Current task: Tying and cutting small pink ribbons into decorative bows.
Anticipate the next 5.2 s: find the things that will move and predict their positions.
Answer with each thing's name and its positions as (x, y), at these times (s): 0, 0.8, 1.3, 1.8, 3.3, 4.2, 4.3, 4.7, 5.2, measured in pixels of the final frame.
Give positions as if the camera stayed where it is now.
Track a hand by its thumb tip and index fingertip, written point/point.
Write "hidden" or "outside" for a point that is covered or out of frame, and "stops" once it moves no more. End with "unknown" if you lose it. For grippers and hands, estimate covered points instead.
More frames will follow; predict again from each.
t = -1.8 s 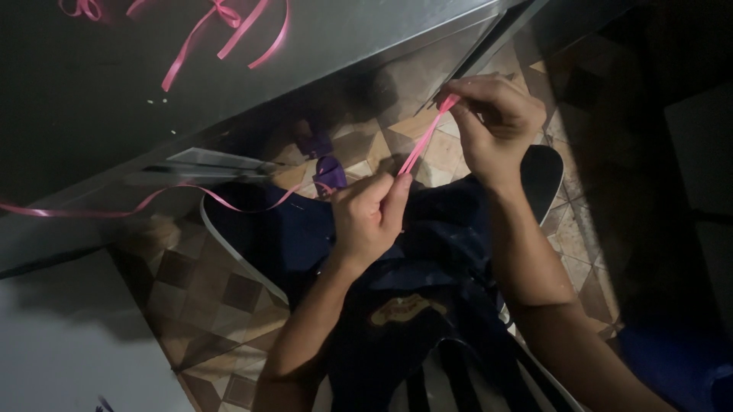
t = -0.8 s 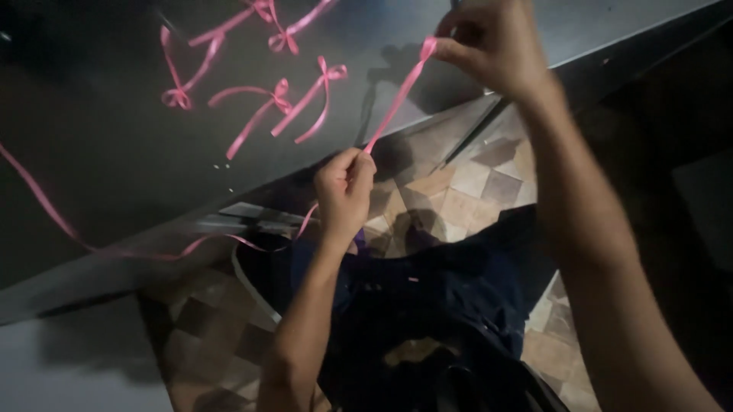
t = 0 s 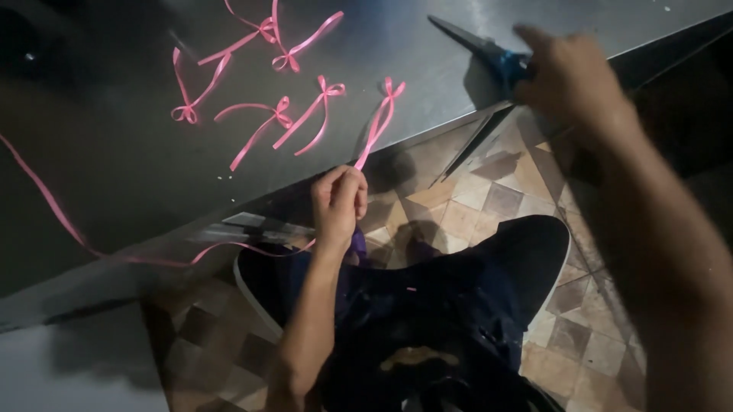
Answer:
blue-handled scissors: (499, 61) (424, 245) (417, 250) (408, 233) (489, 92) stops
long pink ribbon: (197, 256) (186, 259) (177, 254) (172, 257) (234, 231) (253, 245) (254, 244) (265, 248) (260, 241)
pink ribbon bow: (387, 102) (397, 181) (404, 205) hidden hidden hidden hidden hidden hidden
left hand: (355, 172)/(363, 189) (376, 208)/(384, 225) (380, 218)/(386, 240) (377, 204)/(373, 226) (462, 311)/(473, 283) (416, 250)/(417, 251) (404, 247)/(408, 250) (370, 237)/(379, 250) (358, 232)/(369, 231)
right hand: (523, 86)/(520, 33) (439, 272)/(413, 238) (444, 278)/(411, 257) (441, 257)/(400, 238) (451, 271)/(443, 266) (441, 248)/(441, 251) (454, 233)/(453, 238) (488, 208)/(475, 217) (490, 209)/(474, 222)

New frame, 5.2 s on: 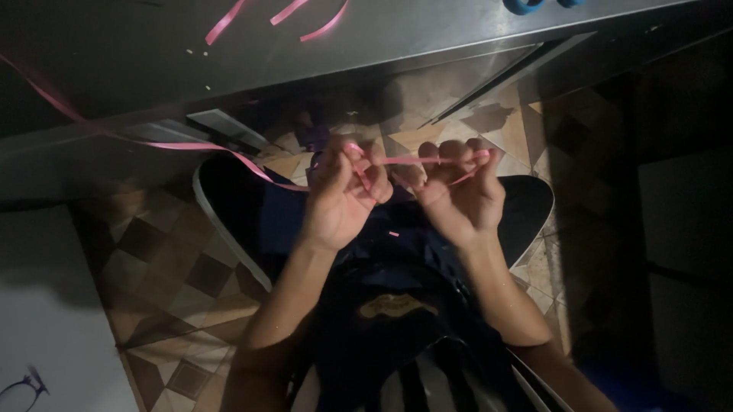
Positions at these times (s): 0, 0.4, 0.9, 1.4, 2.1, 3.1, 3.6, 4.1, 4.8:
long pink ribbon: (212, 147) (203, 145) (195, 147) (193, 162) (190, 144) (188, 121) (180, 133) (181, 134) (173, 130)
pink ribbon bow: hidden hidden hidden hidden hidden (383, 171) (390, 150) (387, 139) (401, 142)
left hand: (341, 157)/(356, 158) (393, 175)/(402, 167) (402, 185)/(402, 181) (400, 187)/(407, 176) (384, 165)/(385, 140) (371, 132)/(355, 125) (400, 166)/(404, 160) (385, 141)/(385, 130) (396, 141)/(400, 139)
right hand: (503, 154)/(483, 166) (433, 165)/(425, 162) (409, 188)/(406, 174) (414, 168)/(412, 164) (393, 188)/(395, 180) (392, 230)/(399, 229) (429, 213)/(413, 201) (417, 179)/(422, 151) (406, 211)/(428, 192)

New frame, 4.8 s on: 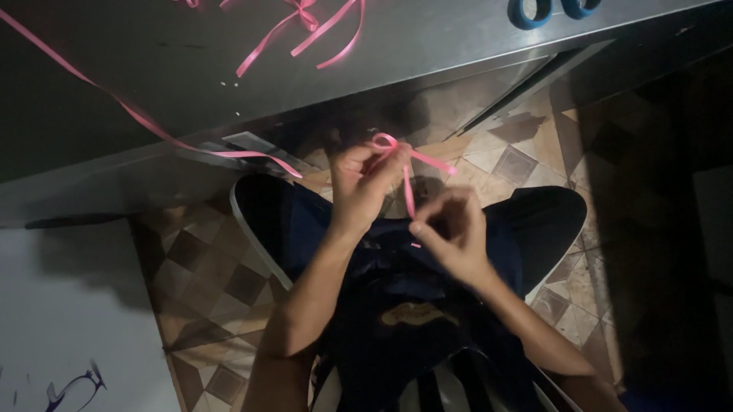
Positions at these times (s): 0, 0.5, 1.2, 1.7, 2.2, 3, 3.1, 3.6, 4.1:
long pink ribbon: (195, 149) (205, 151) (225, 154) (227, 155) (211, 150) (205, 159) (208, 159) (215, 156) (215, 150)
pink ribbon bow: (407, 152) (423, 159) (455, 141) (449, 147) (421, 157) (423, 155) (429, 152) (435, 151) (424, 156)
left hand: (401, 152)/(406, 150) (410, 164)/(419, 163) (400, 179)/(403, 177) (405, 178)/(404, 162) (418, 163)/(421, 156) (420, 163)/(424, 159) (420, 162)/(425, 159) (420, 161)/(426, 158) (411, 156)/(417, 147)
right hand: (414, 220)/(436, 201) (426, 164)/(425, 150) (460, 146)/(450, 147) (455, 152)/(447, 155) (431, 165)/(425, 169) (432, 162)/(432, 152) (442, 153)/(441, 153) (439, 155)/(435, 155) (434, 163)/(430, 149)

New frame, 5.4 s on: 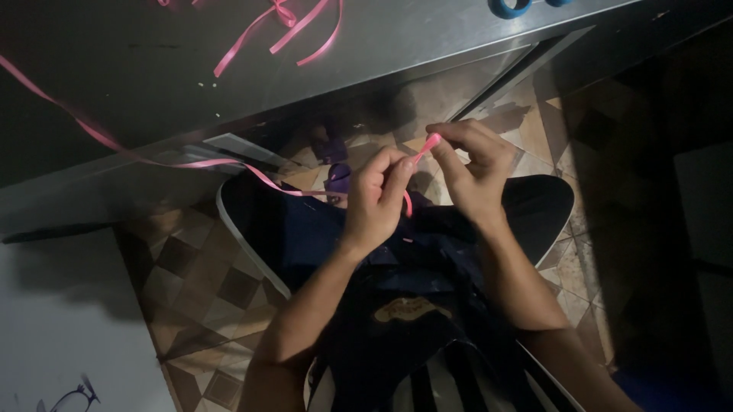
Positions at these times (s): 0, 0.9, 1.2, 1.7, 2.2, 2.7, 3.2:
blue-handled scissors: (525, 5) (525, 5) (525, 5) outside (535, 49) (421, 168) (414, 174)
long pink ribbon: (195, 165) (195, 158) (193, 149) (150, 147) (143, 135) (148, 139) (145, 153)
pink ribbon bow: (423, 151) (465, 79) (474, 44) (394, 4) (399, 9) (417, 44) (409, 65)
left hand: (411, 161)/(417, 170) (391, 153)/(396, 158) (396, 125)/(400, 132) (365, 93)/(368, 98) (367, 94)/(374, 98) (367, 121)/(374, 125) (354, 134)/(360, 141)
right hand: (432, 139)/(432, 129) (477, 62)/(476, 52) (488, 24)/(486, 16) outside (523, 93)/(526, 49) (433, 199)/(422, 159) (429, 198)/(412, 164)

